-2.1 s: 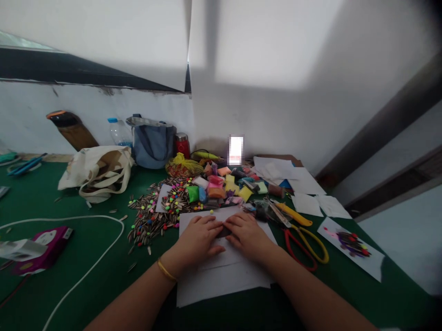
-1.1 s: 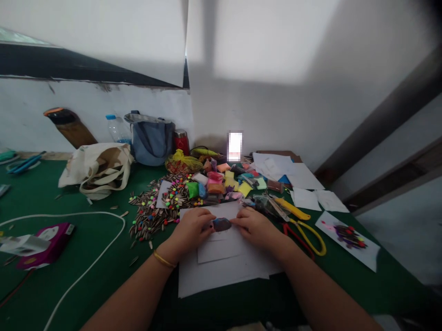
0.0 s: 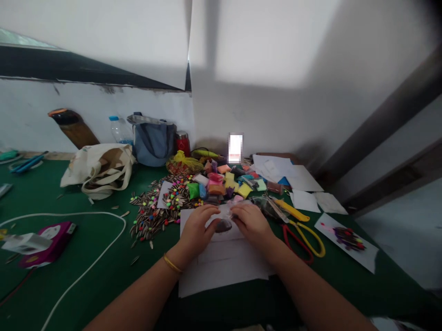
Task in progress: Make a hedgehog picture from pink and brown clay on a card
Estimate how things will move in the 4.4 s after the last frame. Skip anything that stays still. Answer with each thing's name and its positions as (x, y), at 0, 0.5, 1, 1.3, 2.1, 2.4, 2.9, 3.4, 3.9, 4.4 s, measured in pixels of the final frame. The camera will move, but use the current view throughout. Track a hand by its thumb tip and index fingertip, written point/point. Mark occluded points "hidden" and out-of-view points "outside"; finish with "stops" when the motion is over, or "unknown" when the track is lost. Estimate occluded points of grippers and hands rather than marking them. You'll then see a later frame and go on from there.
blue clay in clear plastic wrapper: (227, 214) (224, 218) (226, 220) (224, 223) stops
left hand: (218, 220)/(221, 213) (219, 221)/(219, 217) (221, 222)/(226, 213) (222, 225)/(224, 221) (224, 225)/(223, 226) (222, 223)/(220, 224) (223, 226)/(226, 221) (218, 225)/(222, 223) (219, 223)/(220, 226) (221, 224)/(224, 222)
right hand: (234, 218)/(230, 213) (225, 226)/(224, 218) (228, 223)/(229, 226) (227, 223)/(226, 228) (227, 222)/(229, 227) (228, 221)/(227, 226) (229, 220)/(226, 222) (229, 223)/(226, 222) stops

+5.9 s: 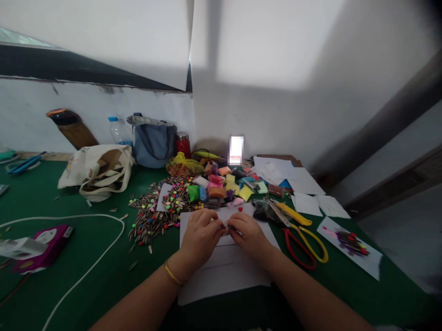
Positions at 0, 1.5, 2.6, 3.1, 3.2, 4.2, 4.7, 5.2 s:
left hand: (224, 228)/(223, 228) (224, 229)/(226, 219) (226, 224)/(231, 222) (227, 232)/(226, 230) (227, 232)/(226, 228) (226, 228)/(231, 223) (227, 230)/(227, 234) (225, 229)/(227, 229)
right hand: (230, 229)/(225, 229) (231, 226)/(224, 217) (230, 227)/(228, 221) (228, 230)/(226, 228) (229, 230)/(226, 227) (228, 231)/(230, 217) (229, 230)/(229, 225) (232, 230)/(231, 228)

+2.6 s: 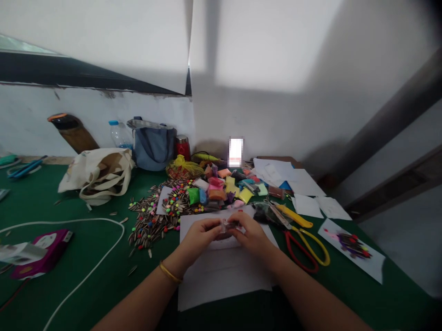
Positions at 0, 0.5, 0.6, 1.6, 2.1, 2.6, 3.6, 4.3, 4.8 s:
blue clay in clear plastic wrapper: (227, 226) (230, 231) (231, 232) (230, 225) (232, 229) (236, 232) (232, 226) (235, 227) (236, 227)
left hand: (226, 227)/(231, 225) (228, 235)/(226, 233) (228, 235)/(226, 231) (227, 232)/(232, 226) (228, 233)/(228, 237) (225, 232)/(228, 232) (227, 236)/(229, 225) (227, 236)/(232, 234) (227, 236)/(232, 230)

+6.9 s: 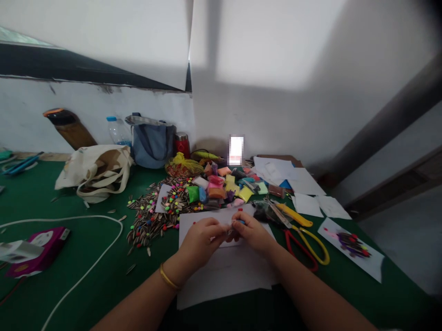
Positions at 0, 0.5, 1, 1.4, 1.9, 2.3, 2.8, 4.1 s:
left hand: (226, 234)/(233, 231) (224, 231)/(229, 231) (224, 231)/(225, 235) (227, 234)/(231, 225) (226, 230)/(229, 233) (229, 235)/(230, 235) (226, 235)/(227, 237) (216, 226)/(220, 224)
right hand: (233, 221)/(234, 226) (231, 230)/(233, 224) stops

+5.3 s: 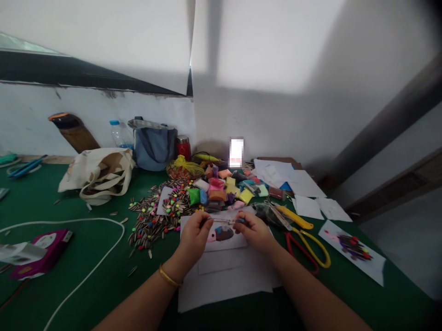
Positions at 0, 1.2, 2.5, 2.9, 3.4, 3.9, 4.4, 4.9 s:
blue clay in clear plastic wrapper: (238, 222) (230, 218) (237, 219) (253, 201) (282, 189) (293, 189) (328, 184) (268, 190)
left hand: (211, 219)/(211, 223) (215, 228)/(213, 221) (209, 221)/(210, 226) (201, 213)/(201, 217) (189, 207)/(188, 210) (161, 194)/(160, 200) (143, 191)/(144, 196) (191, 208)/(191, 208)
right hand: (235, 225)/(235, 223) (233, 224)/(233, 224) (233, 220)/(232, 220) (252, 201)/(249, 200) (282, 186)/(280, 187) (291, 185)/(289, 188) (333, 183)/(335, 190) (269, 193)/(264, 187)

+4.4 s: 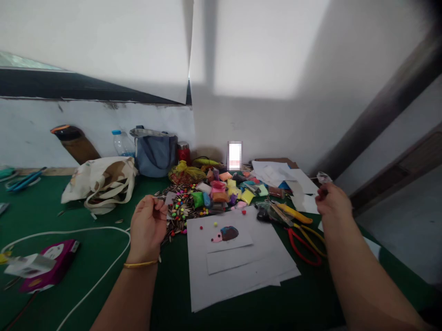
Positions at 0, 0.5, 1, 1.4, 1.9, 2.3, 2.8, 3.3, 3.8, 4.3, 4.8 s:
blue clay in clear plastic wrapper: (323, 180) (268, 189) hidden hidden hidden hidden hidden hidden hidden hidden hidden
left hand: (153, 195)/(153, 201) (198, 209)/(198, 209) (208, 215)/(207, 217) (205, 211)/(205, 215) (204, 211)/(208, 207) (211, 217)/(208, 220) (217, 218)/(219, 218) (209, 208)/(208, 213) (216, 222)/(214, 228) (248, 219)/(247, 212) (252, 206)/(253, 206)
right hand: (327, 179)/(329, 185) (269, 192)/(265, 187) (221, 216)/(216, 219) (270, 183)/(268, 186) (265, 182)/(259, 180) (260, 192)/(253, 189) (262, 204)/(251, 194) (260, 213)/(254, 213) (251, 219)/(238, 209) (253, 210)/(251, 201) (266, 198)/(261, 199)

